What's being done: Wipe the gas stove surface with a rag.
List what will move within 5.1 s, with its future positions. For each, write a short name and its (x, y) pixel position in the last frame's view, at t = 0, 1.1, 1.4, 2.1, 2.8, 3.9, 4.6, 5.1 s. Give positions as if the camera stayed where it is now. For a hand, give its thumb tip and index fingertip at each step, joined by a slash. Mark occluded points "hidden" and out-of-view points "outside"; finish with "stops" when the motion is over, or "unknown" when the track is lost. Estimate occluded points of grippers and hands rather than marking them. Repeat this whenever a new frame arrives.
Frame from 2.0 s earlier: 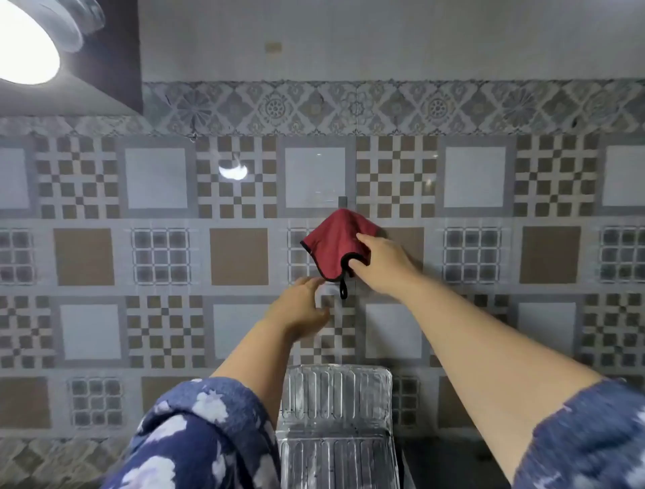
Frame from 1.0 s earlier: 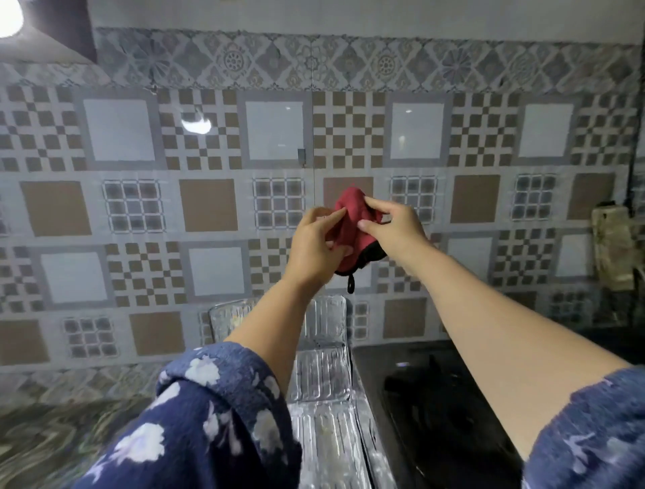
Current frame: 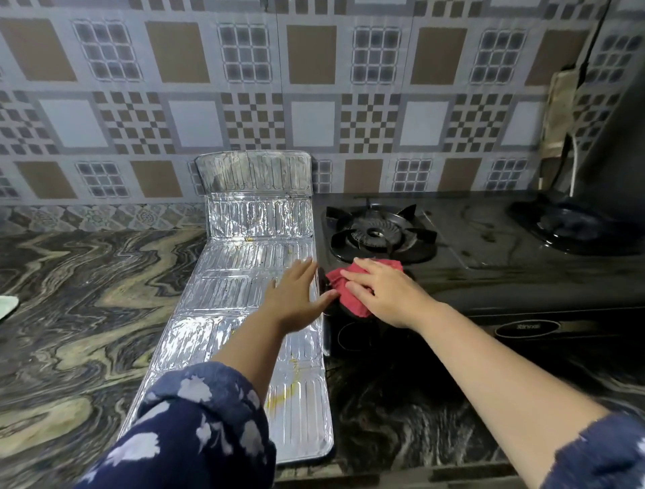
red rag with black trim: (358, 282) (383, 284) (462, 276) (446, 274) (497, 269) (611, 267) outside (625, 267)
left hand: (338, 292)/(316, 258) (355, 275)/(339, 255) (398, 282)/(386, 257) (408, 286)/(386, 258) (407, 289)/(386, 259) (552, 275)/(522, 260) stops
right hand: (348, 281)/(341, 264) (371, 287)/(358, 272) (449, 277)/(440, 262) (422, 280)/(419, 263) (482, 272)/(472, 258) (596, 268)/(581, 255) outside/(638, 249) (610, 271)/(602, 257)

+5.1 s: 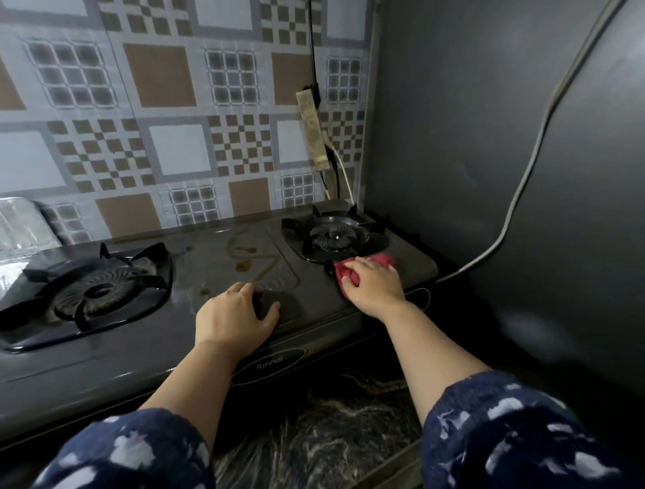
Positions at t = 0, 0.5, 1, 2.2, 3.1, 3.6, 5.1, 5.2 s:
red rag with black trim: (359, 268) (290, 287) (216, 275) (215, 258) (237, 219) (225, 222) (331, 200) (332, 200)
left hand: (278, 298)/(260, 287) (201, 311)/(195, 278) (177, 287)/(174, 262) (180, 269)/(183, 265) (218, 260)/(206, 240) (239, 244)/(222, 228) (281, 236)/(255, 220) (280, 235)/(255, 220)
right hand: (344, 276)/(344, 262) (269, 298)/(274, 281) (194, 293)/(198, 276) (201, 274)/(199, 260) (229, 222)/(230, 215) (219, 230)/(218, 219) (327, 204)/(327, 196) (332, 202)/(332, 195)

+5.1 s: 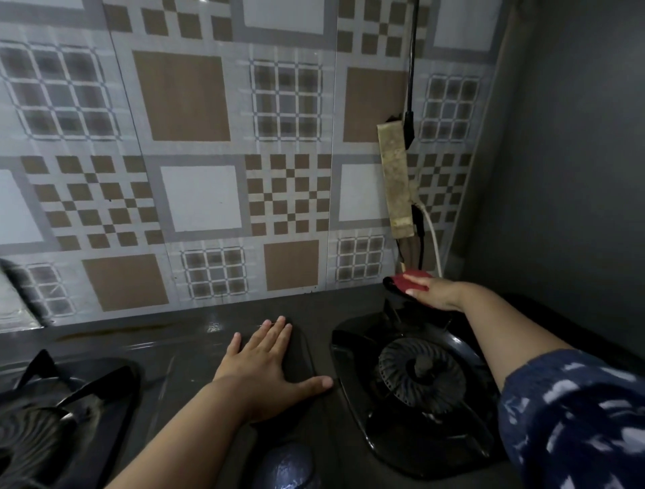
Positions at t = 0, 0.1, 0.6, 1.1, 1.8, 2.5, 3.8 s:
red rag with black trim: (410, 281) (412, 282) (400, 262) (230, 353) (150, 331) outside (166, 430)
left hand: (330, 382)/(292, 316) (330, 382)/(292, 317) (330, 380)/(292, 319) (153, 400)/(163, 346) outside outside outside
right hand: (404, 290)/(403, 273) (413, 287)/(411, 272) (397, 263)/(389, 238) (219, 367)/(220, 330) (133, 345)/(134, 324) outside (143, 465)/(163, 418)

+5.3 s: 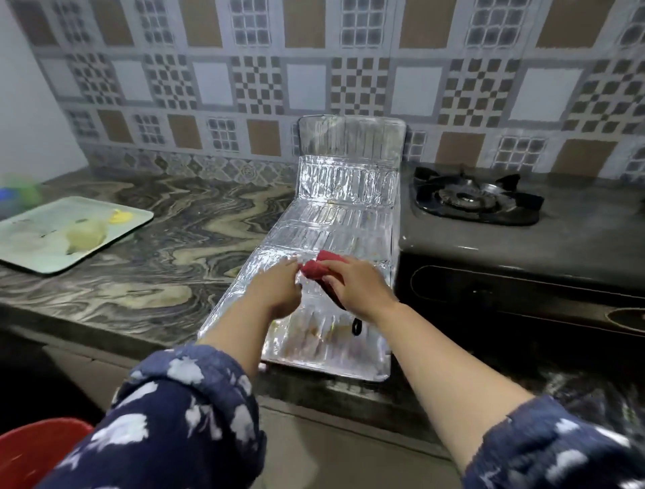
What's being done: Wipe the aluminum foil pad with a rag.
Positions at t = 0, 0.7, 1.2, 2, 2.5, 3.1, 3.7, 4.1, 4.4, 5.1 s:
red rag with black trim: (322, 269) (241, 307) (262, 271) (273, 311) (304, 270) (314, 317) (335, 265) (312, 287) (305, 293) (337, 242)
ribbed aluminum foil pad: (336, 238) (336, 238) (336, 238) (336, 238) (336, 238) (336, 238) (336, 238) (311, 249) stops
left hand: (300, 281)/(304, 256) (215, 321)/(225, 290) (217, 318)/(225, 291) (248, 309)/(246, 285) (258, 314)/(253, 291) (290, 285)/(285, 267) (288, 289)/(283, 269) (261, 311)/(259, 287) (263, 308)/(258, 288) (281, 295)/(272, 270)
right hand: (324, 275)/(315, 262) (227, 322)/(229, 302) (252, 280)/(254, 267) (271, 323)/(269, 318) (299, 281)/(296, 269) (311, 337)/(306, 322) (330, 273)/(331, 260) (308, 296)/(306, 280) (300, 305)/(297, 292) (332, 247)/(335, 239)

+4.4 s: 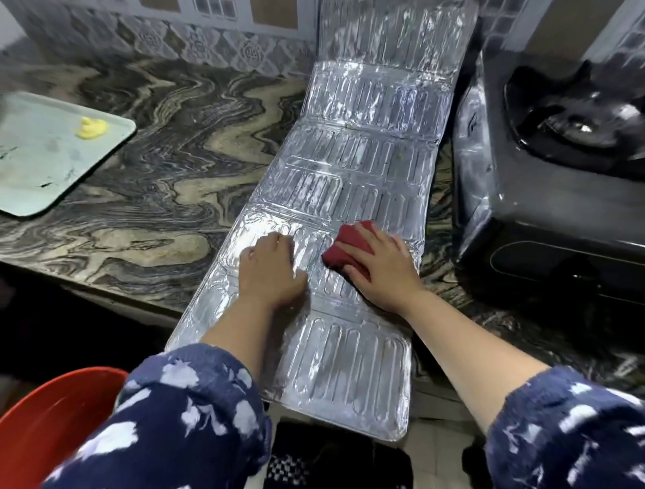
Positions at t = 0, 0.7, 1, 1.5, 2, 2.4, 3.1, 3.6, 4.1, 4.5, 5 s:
red rag with black trim: (350, 248) (381, 169) (329, 184) (318, 174) (324, 177) (254, 235) (275, 239) (313, 241) (350, 210) (352, 170) (351, 226)
ribbed aluminum foil pad: (350, 184) (348, 177) (349, 172) (351, 176) (347, 199) (340, 211) (337, 220) (342, 226) (347, 205) (345, 212) (339, 220)
left hand: (301, 267)/(290, 239) (320, 248)/(306, 215) (313, 240)/(302, 212) (286, 227)/(264, 199) (279, 247)/(256, 217) (275, 273)/(256, 255) (272, 280)/(246, 246) (283, 285)/(246, 243) (328, 224)/(304, 195) (329, 225)/(307, 191) (328, 230)/(304, 199)
right hand: (346, 265)/(338, 243) (375, 176)/(377, 164) (329, 188)/(321, 176) (318, 182)/(313, 171) (322, 184)/(320, 172) (258, 245)/(244, 232) (276, 255)/(265, 241) (316, 252)/(305, 233) (349, 220)/(343, 202) (353, 176)/(349, 162) (349, 238)/(343, 219)

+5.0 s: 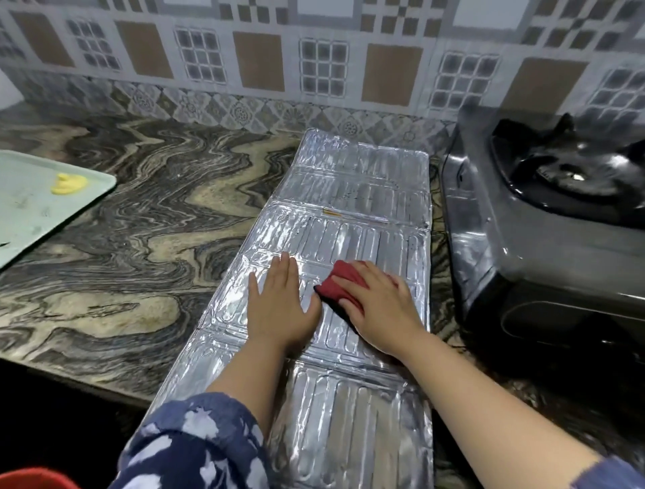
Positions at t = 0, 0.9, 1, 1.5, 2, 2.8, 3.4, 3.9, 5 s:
red rag with black trim: (342, 282) (302, 249) (271, 268) (286, 208) (248, 228) (292, 233) (347, 191) (380, 215) (348, 230)
ribbed aluminum foil pad: (328, 277) (313, 291) (318, 292) (320, 288) (316, 279) (325, 284) (315, 279) stops
left hand: (316, 288)/(290, 253) (284, 295)/(255, 260) (272, 288)/(230, 254) (269, 286)/(227, 253) (269, 286)/(226, 251) (281, 268)/(241, 232) (317, 242)/(288, 209) (308, 256)/(281, 223) (327, 256)/(310, 224)
right hand: (340, 297)/(333, 275) (307, 259)/(296, 243) (277, 279)/(262, 264) (289, 214)/(283, 204) (249, 238)/(242, 221) (297, 241)/(285, 226) (349, 196)/(349, 184) (383, 222)/(383, 208) (349, 237)/(347, 222)

